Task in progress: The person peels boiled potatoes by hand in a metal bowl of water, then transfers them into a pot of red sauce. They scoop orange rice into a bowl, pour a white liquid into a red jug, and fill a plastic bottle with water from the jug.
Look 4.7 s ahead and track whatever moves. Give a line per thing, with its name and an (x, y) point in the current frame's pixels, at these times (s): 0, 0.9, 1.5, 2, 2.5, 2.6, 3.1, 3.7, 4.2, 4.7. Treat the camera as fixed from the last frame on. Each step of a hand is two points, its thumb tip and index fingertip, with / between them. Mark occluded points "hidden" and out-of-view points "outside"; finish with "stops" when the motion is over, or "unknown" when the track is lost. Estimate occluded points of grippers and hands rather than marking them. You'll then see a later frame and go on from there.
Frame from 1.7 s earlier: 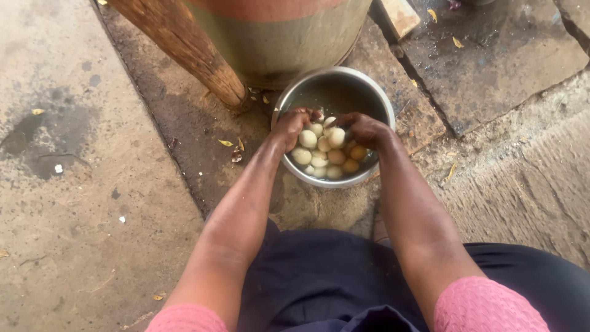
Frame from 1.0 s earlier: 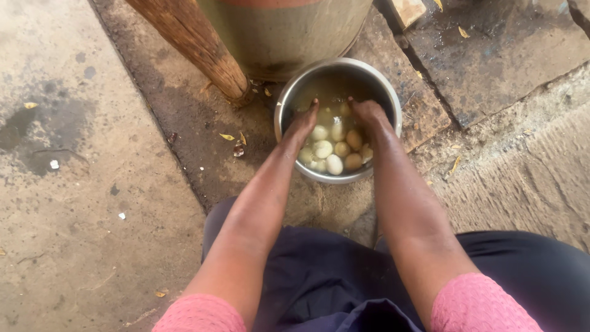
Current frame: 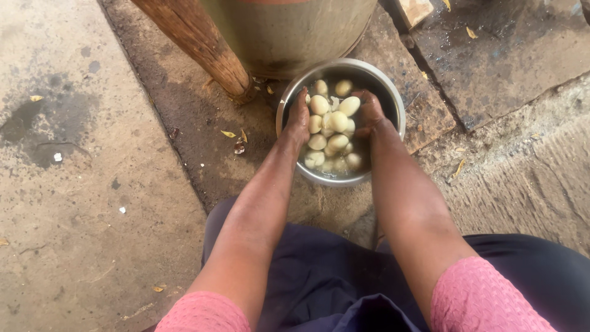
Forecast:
white boiled egg: hidden hidden hidden (316, 160) (335, 140) (339, 135) (329, 103) (334, 98) (334, 96) (332, 93)
left hand: (304, 88)/(311, 92) (316, 111)/(321, 108) (319, 100)/(334, 89) (335, 97)/(329, 80) (337, 101)/(334, 86) (338, 101)/(334, 90) (332, 92)/(340, 90) (332, 92)/(342, 84) (332, 94)/(339, 83) (330, 90)/(335, 79)
right hand: (348, 96)/(346, 101) (354, 118)/(366, 96) (311, 155)/(308, 148) (313, 154)/(315, 143) (324, 143)/(324, 135) (331, 134)/(330, 125) (349, 104)/(348, 93) (343, 102)/(345, 95) (335, 107)/(341, 92) (336, 102)/(342, 87)

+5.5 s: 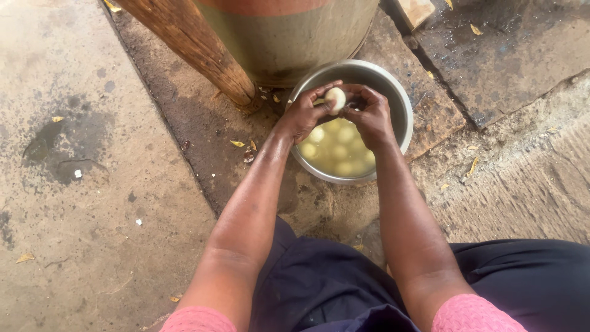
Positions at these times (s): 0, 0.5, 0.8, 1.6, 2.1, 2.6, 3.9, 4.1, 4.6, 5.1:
white boiled egg: (335, 99) (339, 105) (341, 108) (319, 111) (316, 107) (318, 108) (326, 104) (322, 108) (317, 105) (319, 129)
cream boiled egg: hidden hidden hidden hidden hidden hidden hidden hidden (332, 166) (348, 114)
left hand: (339, 103)/(342, 83) (341, 116)/(345, 89) (336, 115)/(344, 94) (333, 116)/(330, 85) (327, 108)/(334, 97) (331, 115)/(322, 100) (328, 96)/(324, 97) (330, 99)/(333, 93) (321, 93)/(327, 90) (338, 111)/(334, 106)
right hand: (339, 110)/(342, 90) (347, 112)/(346, 94) (350, 112)/(349, 97) (352, 114)/(352, 90) (354, 111)/(354, 100) (320, 148)/(318, 142) (329, 154)/(325, 141) (326, 162)/(316, 148) (324, 163)/(323, 151) (339, 127)/(341, 107)

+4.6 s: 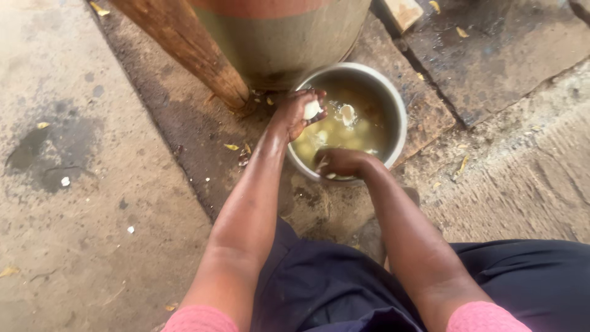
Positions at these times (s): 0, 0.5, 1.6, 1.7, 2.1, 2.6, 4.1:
white boiled egg: (312, 110) (314, 133) (302, 131) (302, 131) (302, 136) (306, 141) (309, 139)
cream boiled egg: (325, 170) (342, 119) (319, 123) (319, 123) (318, 122) (322, 123) (317, 120)
left hand: (316, 98)/(321, 96) (332, 116)/(328, 112) (320, 134)/(323, 115) (321, 134)/(324, 115) (316, 129)/(323, 113) (324, 132)/(327, 113) (319, 123)/(322, 111)
right hand: (318, 167)/(317, 155) (333, 132)/(335, 112) (318, 133)/(329, 125) (318, 133)/(329, 125) (327, 128)/(334, 125) (332, 125)/(330, 117) (334, 125)/(337, 115)

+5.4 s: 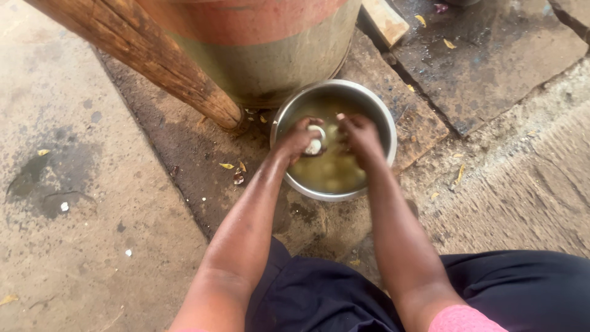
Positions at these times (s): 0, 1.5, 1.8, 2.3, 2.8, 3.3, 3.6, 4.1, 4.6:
left hand: (320, 137)/(320, 126) (339, 182)/(354, 173) unknown
right hand: (337, 127)/(337, 129) (333, 254)/(340, 193) unknown

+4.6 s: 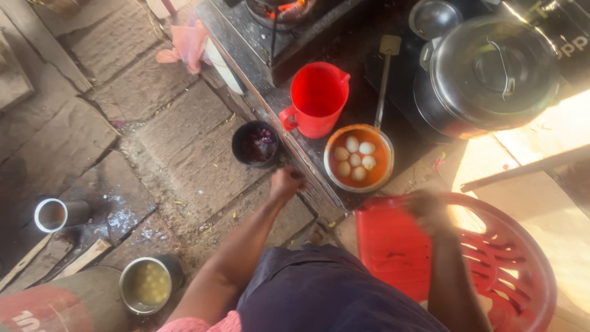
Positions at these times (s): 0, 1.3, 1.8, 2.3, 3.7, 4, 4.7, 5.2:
metal pot of red sauce: (359, 159) (233, 181) (77, 168) (10, 208) outside outside outside outside
left hand: (305, 178)/(302, 176) (210, 201)/(195, 186) (57, 188)/(44, 194) outside outside outside outside outside
right hand: (406, 197)/(400, 198) (260, 181)/(262, 183) (109, 105)/(108, 103) outside outside outside outside outside

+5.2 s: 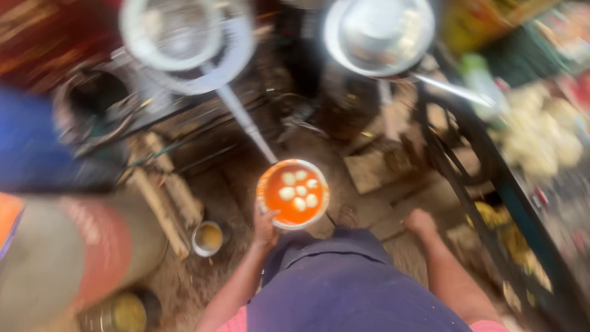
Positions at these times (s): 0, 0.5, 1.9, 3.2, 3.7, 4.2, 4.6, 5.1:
metal pot of red sauce: (293, 194) (262, 183) (229, 183) (175, 206) outside outside outside outside
left hand: (277, 212)/(267, 192) (256, 202)/(231, 192) (228, 199)/(206, 196) (184, 231)/(158, 241) (10, 322)/outside outside outside outside
right hand: (393, 217)/(402, 216) (322, 155)/(326, 160) (289, 64)/(287, 68) (298, 138)/(300, 143) (294, 157)/(296, 159) (283, 171)/(288, 172) (276, 174)/(281, 176) (273, 173)/(278, 173)

